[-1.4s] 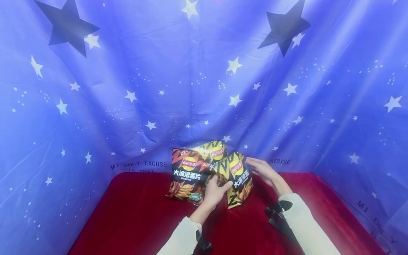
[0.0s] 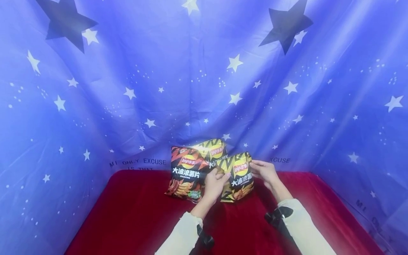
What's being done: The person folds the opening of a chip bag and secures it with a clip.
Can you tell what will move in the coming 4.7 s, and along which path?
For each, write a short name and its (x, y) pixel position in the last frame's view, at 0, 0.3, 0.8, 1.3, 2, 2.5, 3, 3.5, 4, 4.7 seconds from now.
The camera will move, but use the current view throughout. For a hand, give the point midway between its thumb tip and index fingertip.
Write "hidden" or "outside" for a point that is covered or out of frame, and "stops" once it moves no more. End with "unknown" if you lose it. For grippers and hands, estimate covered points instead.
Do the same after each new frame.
yellow and black chip bag: (235, 177) (233, 176) (227, 180) (223, 188) stops
left hand: (232, 172) (227, 168) (217, 173) (211, 183) (210, 185) (211, 184) (211, 180) (218, 164) (231, 169) (230, 169)
right hand: (255, 163) (256, 163) (252, 171) (247, 180) (245, 183) (246, 186) (246, 186) (246, 186) (245, 183) (246, 183)

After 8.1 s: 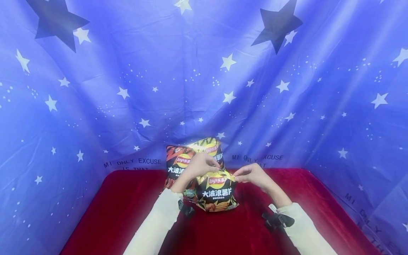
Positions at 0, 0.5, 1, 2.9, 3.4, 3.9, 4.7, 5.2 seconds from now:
right hand: (240, 178) (239, 175) (239, 175) (277, 184) unknown

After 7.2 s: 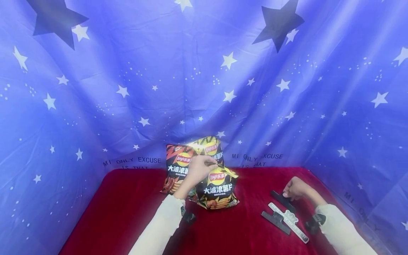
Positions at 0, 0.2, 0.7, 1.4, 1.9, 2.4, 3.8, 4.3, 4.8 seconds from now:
black bag clip: (284, 200) (281, 196) (269, 182) (247, 164) (235, 164) (231, 167) (229, 169) stops
right hand: (291, 196) (289, 191) (278, 177) (257, 160) (245, 160) (241, 163) (238, 167) stops

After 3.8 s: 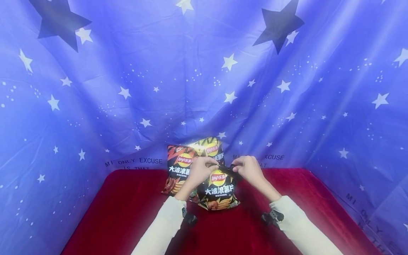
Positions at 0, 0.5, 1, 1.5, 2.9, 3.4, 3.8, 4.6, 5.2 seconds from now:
left hand: (224, 166) (224, 166) (224, 166) (225, 166) (224, 166) (221, 164) (210, 164) (212, 188) (211, 188)
right hand: (239, 167) (238, 168) (239, 168) (239, 169) (243, 171) (242, 183) stops

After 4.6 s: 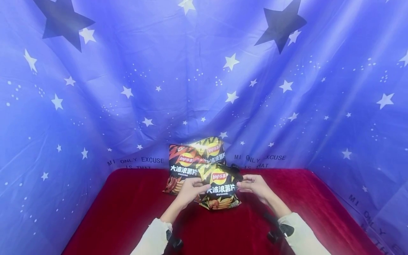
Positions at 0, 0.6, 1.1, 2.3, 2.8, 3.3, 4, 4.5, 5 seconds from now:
yellow and black chip bag: (219, 187) (220, 186) (226, 179) (246, 162) (249, 165) (251, 168) (253, 169) (253, 168) (253, 165)
black bag clip: (231, 171) (231, 170) (238, 161) (261, 149) (264, 152) (265, 156) (268, 157) (267, 156) (264, 153)
left hand: (213, 187) (212, 187) (220, 180) (241, 163) (245, 165) (247, 169) (249, 171) (249, 172) (248, 174)
right hand: (242, 184) (243, 184) (251, 177) (270, 160) (274, 163) (275, 166) (277, 169) stops

